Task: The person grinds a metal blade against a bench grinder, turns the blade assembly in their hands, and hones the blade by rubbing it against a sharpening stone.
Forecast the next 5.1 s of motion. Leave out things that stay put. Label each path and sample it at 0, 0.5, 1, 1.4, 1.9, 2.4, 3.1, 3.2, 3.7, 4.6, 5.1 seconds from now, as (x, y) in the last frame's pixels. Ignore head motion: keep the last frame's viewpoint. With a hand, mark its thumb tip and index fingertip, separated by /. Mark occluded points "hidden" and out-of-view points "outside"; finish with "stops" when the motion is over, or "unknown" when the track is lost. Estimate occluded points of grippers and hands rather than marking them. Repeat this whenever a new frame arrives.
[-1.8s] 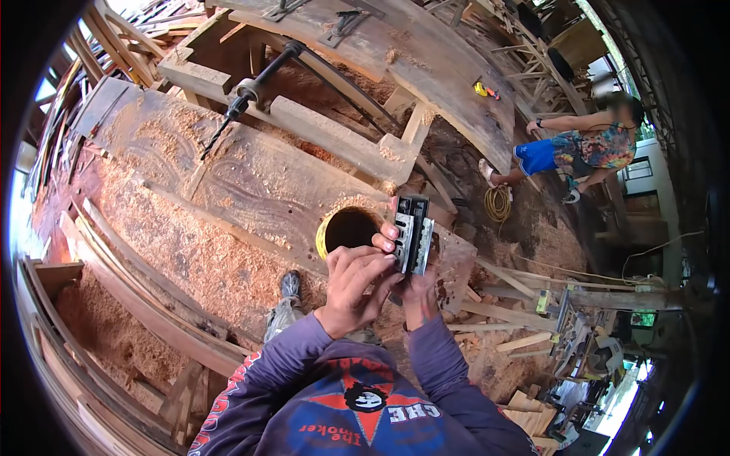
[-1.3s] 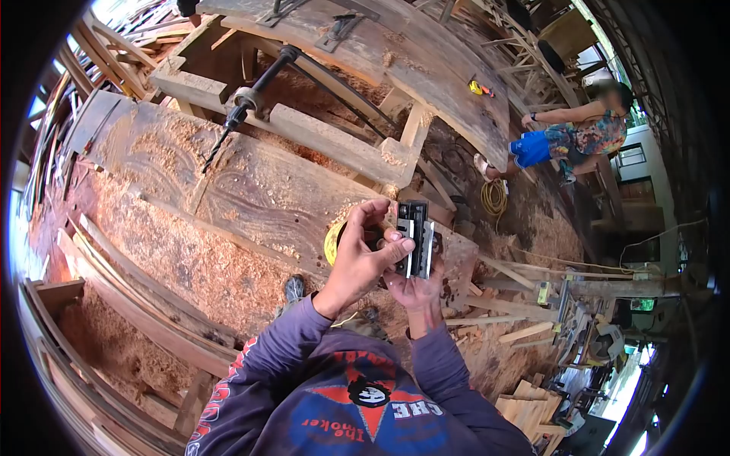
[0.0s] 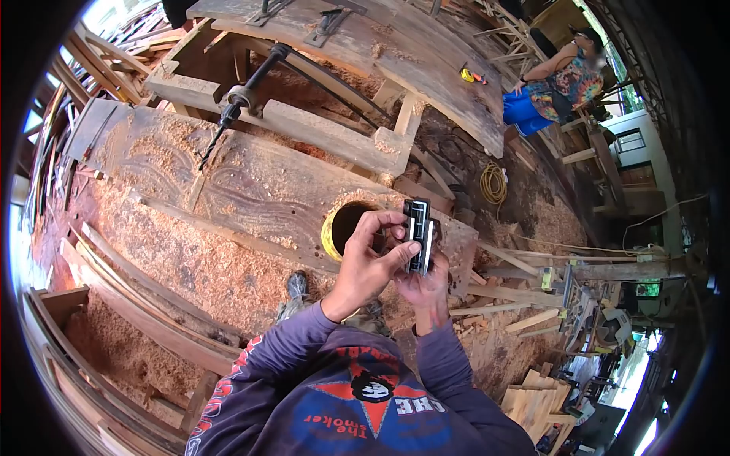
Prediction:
black sharpening jig with planer blades: (417, 237) (417, 237) (447, 252) (434, 271) (424, 264) (432, 241) (430, 247) (426, 260) (426, 255) (427, 248) (427, 248)
left hand: (414, 248)/(402, 221) (409, 251)/(402, 222) (420, 260)/(430, 238) (401, 305)/(398, 293) (399, 272)/(396, 260) (408, 286)/(404, 263) stops
right hand: (431, 237)/(407, 217) (433, 234)/(413, 216) (467, 247)/(452, 233) (434, 268)/(442, 260) (419, 269)/(433, 255) (426, 253)/(440, 240) (425, 256)/(438, 244) (424, 260)/(437, 247) (422, 265)/(435, 252) (421, 259)/(435, 245) (422, 254)/(436, 241)

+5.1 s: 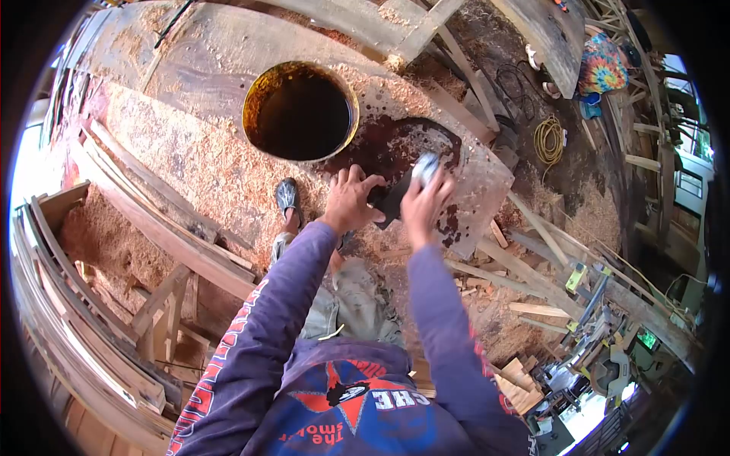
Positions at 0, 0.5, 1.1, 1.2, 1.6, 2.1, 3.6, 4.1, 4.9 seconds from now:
black sharpening jig with planer blades: (425, 170) (419, 188) (428, 174) (416, 193) (430, 167) (419, 184) (433, 157) (431, 158) (422, 177)
right hand: (416, 177)/(444, 163) (412, 193)/(437, 180) (413, 185)/(441, 172) (410, 193)/(436, 179) (422, 173)/(447, 160) (412, 189)/(436, 176) (419, 169)/(446, 157) (420, 163)/(448, 151) (414, 180)/(440, 168)

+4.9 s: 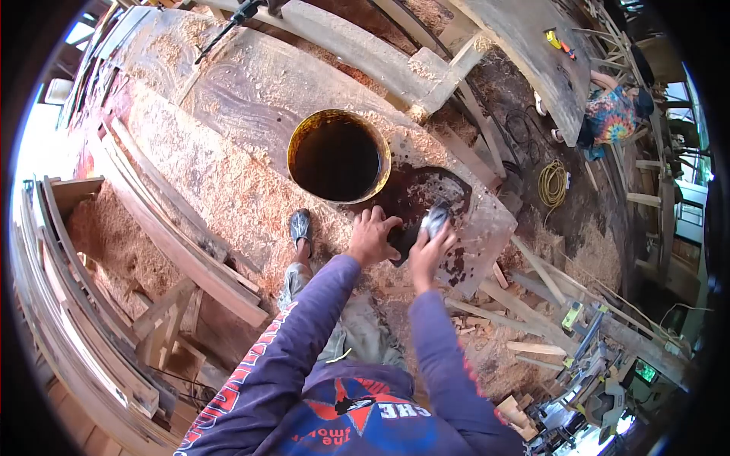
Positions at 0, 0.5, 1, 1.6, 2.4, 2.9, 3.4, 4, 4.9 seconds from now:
black sharpening jig with planer blades: (436, 221) (458, 189) (527, 308) (504, 395) (481, 433) (475, 435) (484, 429) (496, 399) (487, 418)
left hand: (395, 256)/(401, 224) (395, 257)/(401, 226) (471, 299)/(473, 244) (498, 395)/(528, 346) outside/(494, 424) outside/(494, 405) (491, 434)/(510, 379) (474, 409)/(490, 380) (450, 442)/(484, 428)
right hand: (429, 224)/(452, 214) (448, 195)/(470, 190) (551, 312)/(508, 274) (526, 392)/(492, 377) (504, 425)/(476, 398) (497, 425)/(473, 406) (502, 420)/(480, 419) (514, 398)/(492, 387) (514, 403)/(488, 393)

